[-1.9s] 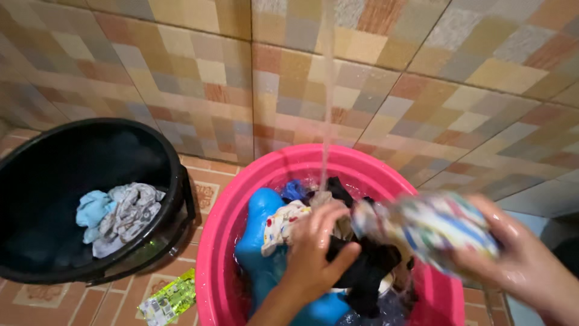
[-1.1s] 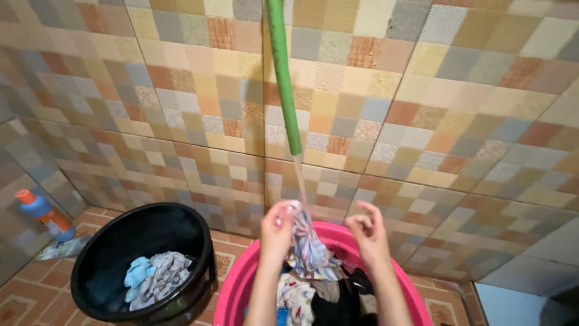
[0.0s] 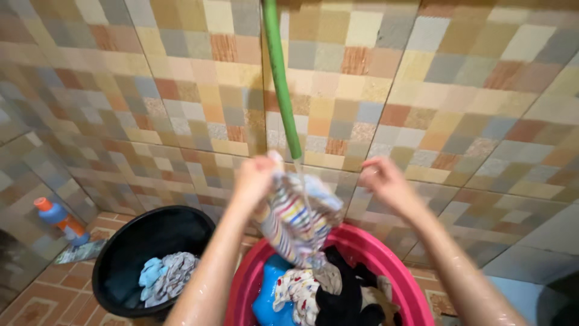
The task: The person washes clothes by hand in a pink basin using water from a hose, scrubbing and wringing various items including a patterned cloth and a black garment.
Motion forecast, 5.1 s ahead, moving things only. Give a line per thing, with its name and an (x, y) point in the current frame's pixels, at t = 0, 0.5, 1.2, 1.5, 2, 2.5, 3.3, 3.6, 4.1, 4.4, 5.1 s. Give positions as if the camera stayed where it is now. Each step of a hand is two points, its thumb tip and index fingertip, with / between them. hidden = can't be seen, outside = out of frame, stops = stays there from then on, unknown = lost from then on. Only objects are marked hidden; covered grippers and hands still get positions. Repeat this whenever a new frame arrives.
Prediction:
multicolored striped cloth: (299, 217) (302, 237) (314, 219) (299, 222) (301, 200) (311, 210) (296, 223) (317, 228) (320, 215) (322, 208) (318, 218)
left hand: (271, 161)/(274, 168) (292, 205)/(282, 207) (315, 193)/(312, 184) (291, 186)/(291, 180) (253, 178)/(256, 182) (282, 212)/(304, 206) (296, 216)/(315, 213) (304, 218)/(318, 219) (298, 214)/(313, 209) (292, 205)/(313, 201) (299, 208)/(316, 206)
right hand: (364, 175)/(359, 165) (332, 249)/(340, 239) (313, 177)/(311, 179) (308, 192)/(301, 178) (311, 207)/(316, 201) (321, 198)/(314, 185) (291, 216)/(291, 212) (296, 221)/(300, 219) (289, 218)/(295, 221) (309, 184)/(312, 182) (299, 206)/(299, 200)

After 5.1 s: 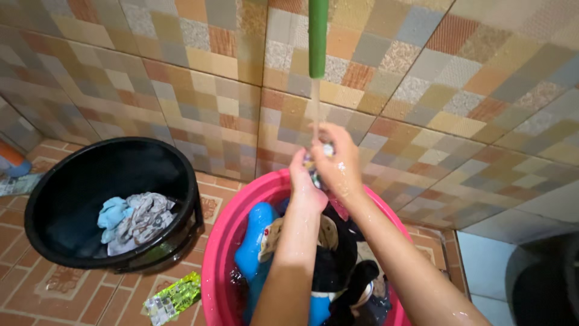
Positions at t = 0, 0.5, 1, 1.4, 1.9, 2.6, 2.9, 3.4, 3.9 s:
multicolored striped cloth: (317, 163) (319, 187) (153, 153) (120, 222) stops
red patterned cloth: hidden hidden hidden hidden hidden (285, 247) (285, 247) (283, 242) (345, 220)
black and white printed garment: hidden hidden hidden (348, 220) (334, 210) (331, 230) (344, 240) (353, 250) (353, 250)
blue plastic washboard: (258, 254) (258, 254) (258, 254) (258, 254) (305, 233) (296, 253) (286, 257) (274, 263) (275, 229)
white cloth with colored dots: (271, 238) (271, 238) (271, 238) (306, 243) (326, 254) stops
black garment: (335, 261) (335, 261) (336, 266) (336, 264) (322, 277) stops
beige cloth: (327, 233) (327, 233) (327, 233) (370, 270) (337, 277) hidden hidden hidden hidden
orange-tan cloth: hidden hidden hidden hidden hidden (315, 220) (332, 213) stops
left hand: (301, 149)/(322, 149) (309, 179)/(323, 177) (153, 142)/(135, 138) (306, 259)/(305, 224) (282, 265)/(271, 248) (301, 267)/(303, 259) (299, 273)/(301, 267) (301, 270)/(301, 263) (291, 228)/(284, 201)
right hand: (314, 144)/(314, 137) (310, 176)/(311, 182) (336, 238)/(342, 214) (323, 305)/(326, 283) (318, 222)/(338, 196) (322, 243)/(329, 206) (349, 237)/(355, 213) (294, 252)/(296, 242) (377, 198)/(376, 198)

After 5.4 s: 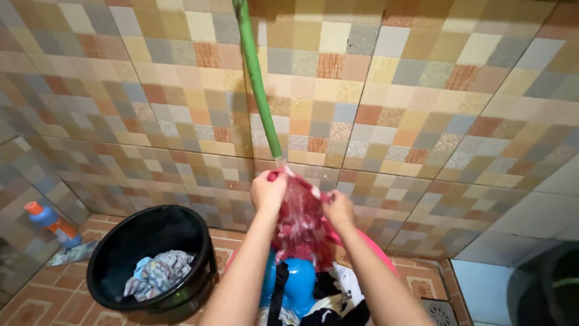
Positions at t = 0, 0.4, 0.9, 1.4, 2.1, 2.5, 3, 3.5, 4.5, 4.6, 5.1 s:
red patterned cloth: (301, 217) (296, 233) (291, 219) (292, 218) (301, 208) (294, 210) (294, 213) (291, 214) (280, 209) (287, 203) (278, 206)
left hand: (282, 173)/(278, 178) (275, 199)/(276, 216) (225, 189)/(234, 201) (286, 170)/(279, 168) (297, 207)/(295, 200) (259, 205)/(289, 200) (278, 208)/(292, 204) (260, 202)/(292, 202) (271, 201)/(286, 196) (276, 198)/(286, 193) (264, 201)/(287, 195)
right hand: (327, 197)/(330, 197) (307, 209)/(306, 215) (335, 219)/(338, 222) (296, 183)/(291, 193) (313, 222)/(323, 177) (302, 192)/(304, 195) (289, 197)/(293, 198) (286, 199)/(289, 202) (270, 206)/(267, 197) (279, 195)/(283, 197) (275, 207)/(271, 195)

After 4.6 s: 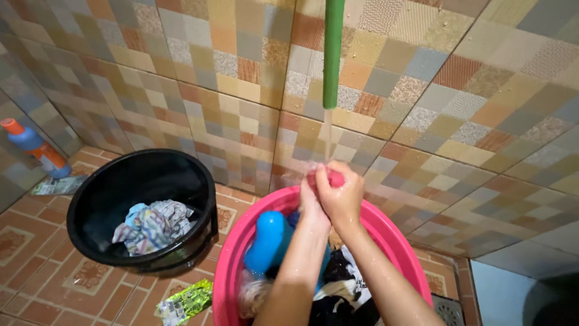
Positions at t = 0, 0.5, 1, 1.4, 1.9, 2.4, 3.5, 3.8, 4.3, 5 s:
red patterned cloth: (327, 179) (317, 181) (330, 194) (327, 179) (336, 202) (294, 245) hidden hidden hidden hidden
black and white printed garment: (348, 272) (348, 272) (348, 272) (348, 272) (348, 272) (363, 272) (318, 209) (319, 201) (332, 208) (330, 210)
left hand: (307, 169)/(319, 164) (294, 171)/(322, 168) (317, 185)/(321, 180) (306, 161)/(331, 161) (324, 195)/(334, 199) (280, 217)/(294, 231) (324, 200)/(318, 185) (305, 166)/(302, 161) (346, 190)/(337, 178) (286, 161)/(279, 155)
right hand: (321, 168)/(324, 171) (312, 182)/(309, 166) (336, 169)/(331, 178) (325, 175)/(324, 158) (347, 197)/(343, 197) (358, 294)/(371, 266) (341, 189)/(343, 183) (353, 193)/(354, 182) (349, 178)/(353, 165) (394, 177)/(392, 191)

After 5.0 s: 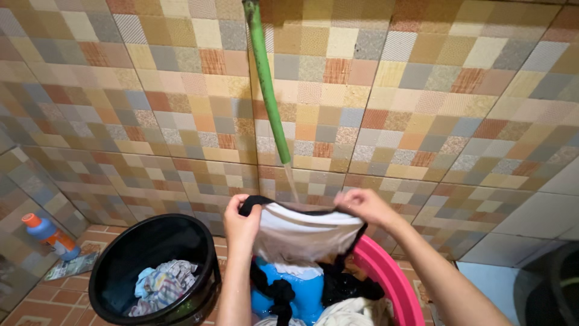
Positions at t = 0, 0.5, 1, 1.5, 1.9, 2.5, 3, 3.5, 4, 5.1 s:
black and white printed garment: (303, 234) (301, 214) (313, 208) (318, 206) (290, 206) (306, 191) (306, 225) (298, 220) (297, 212) (288, 209)
left hand: (257, 202)/(251, 198) (292, 183)/(287, 178) (308, 179)/(305, 168) (265, 225)/(268, 226) (316, 210)/(295, 192) (275, 212)/(300, 224) (284, 223)/(298, 222) (267, 208)/(303, 219) (292, 205)/(298, 209) (275, 204)/(297, 198)
right hand: (340, 198)/(343, 210) (301, 184)/(299, 182) (297, 236)/(318, 194) (313, 181)/(313, 167) (292, 210)/(269, 183) (298, 183)/(309, 172) (321, 203)/(317, 202) (293, 212)/(296, 200) (306, 196)/(306, 198) (278, 191)/(284, 191)

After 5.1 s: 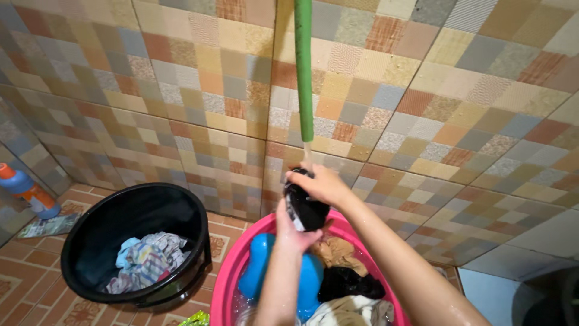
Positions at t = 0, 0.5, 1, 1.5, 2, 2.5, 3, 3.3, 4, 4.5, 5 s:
black and white printed garment: (306, 203) (314, 195) (306, 198) (324, 212) (319, 219) (329, 200) (293, 205) (320, 190) (319, 201) (344, 231) (336, 269)
left hand: (284, 190)/(310, 187) (295, 186)/(315, 182) (288, 192)/(312, 187) (315, 198)/(309, 194) (313, 204)/(311, 204) (309, 198)/(321, 196) (278, 198)/(295, 189) (296, 193)/(312, 182) (305, 190)/(309, 186) (356, 222)/(346, 216) (336, 253)/(323, 241)
right hand: (291, 177)/(296, 177) (306, 183)/(311, 167) (301, 183)/(300, 171) (336, 192)/(331, 194) (331, 194)/(326, 196) (335, 174)/(329, 170) (278, 186)/(280, 179) (332, 163)/(324, 162) (331, 179)/(331, 183) (344, 215)/(333, 218) (359, 253)/(334, 258)

